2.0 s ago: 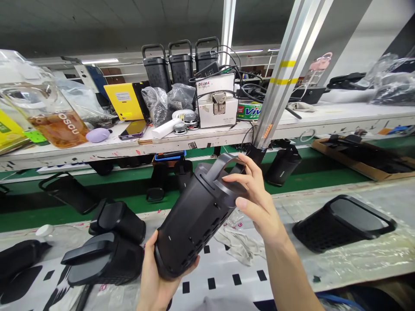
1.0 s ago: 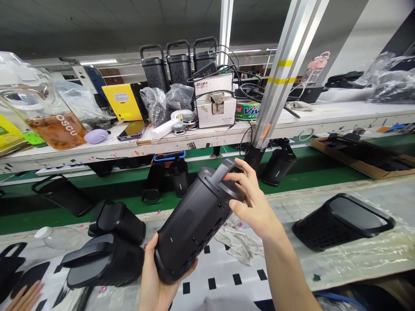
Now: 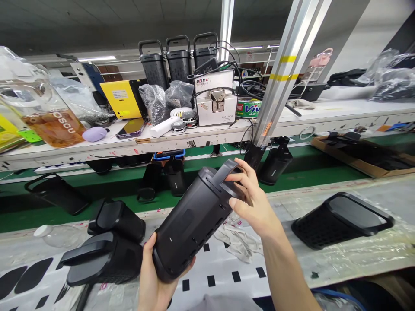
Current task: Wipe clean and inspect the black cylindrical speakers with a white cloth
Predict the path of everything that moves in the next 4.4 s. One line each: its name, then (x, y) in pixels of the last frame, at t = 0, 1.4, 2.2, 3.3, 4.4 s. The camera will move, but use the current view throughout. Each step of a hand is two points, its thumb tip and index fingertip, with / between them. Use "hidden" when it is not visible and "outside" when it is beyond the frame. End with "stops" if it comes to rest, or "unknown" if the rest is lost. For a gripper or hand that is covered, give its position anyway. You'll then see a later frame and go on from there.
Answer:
black cylindrical speaker with handle: (193, 223) (193, 222) (181, 212) (203, 208) (186, 220)
left hand: (162, 232)/(170, 230) (164, 232)/(169, 234) (143, 245)/(115, 221) (144, 255)/(117, 206) (105, 222)/(128, 203)
right hand: (227, 198)/(223, 182) (229, 200)/(224, 182) (229, 185)/(224, 183) (249, 183)/(247, 181) (250, 187)/(245, 183)

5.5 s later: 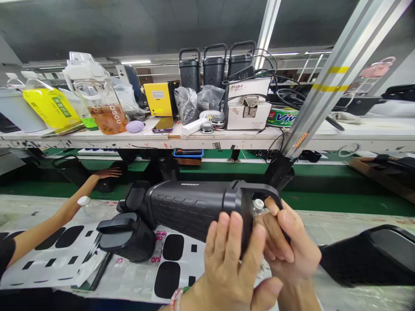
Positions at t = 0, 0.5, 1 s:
left hand: (267, 280)/(260, 232) (237, 239)/(238, 211) (233, 233)/(235, 221)
right hand: (280, 209)/(275, 221) (283, 203)/(282, 207) (277, 202)/(275, 203)

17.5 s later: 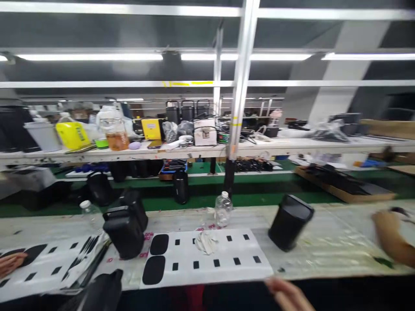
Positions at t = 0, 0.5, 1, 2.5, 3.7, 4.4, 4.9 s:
black cylindrical speaker with handle: hidden (104, 274) (110, 274) outside (220, 310) outside outside

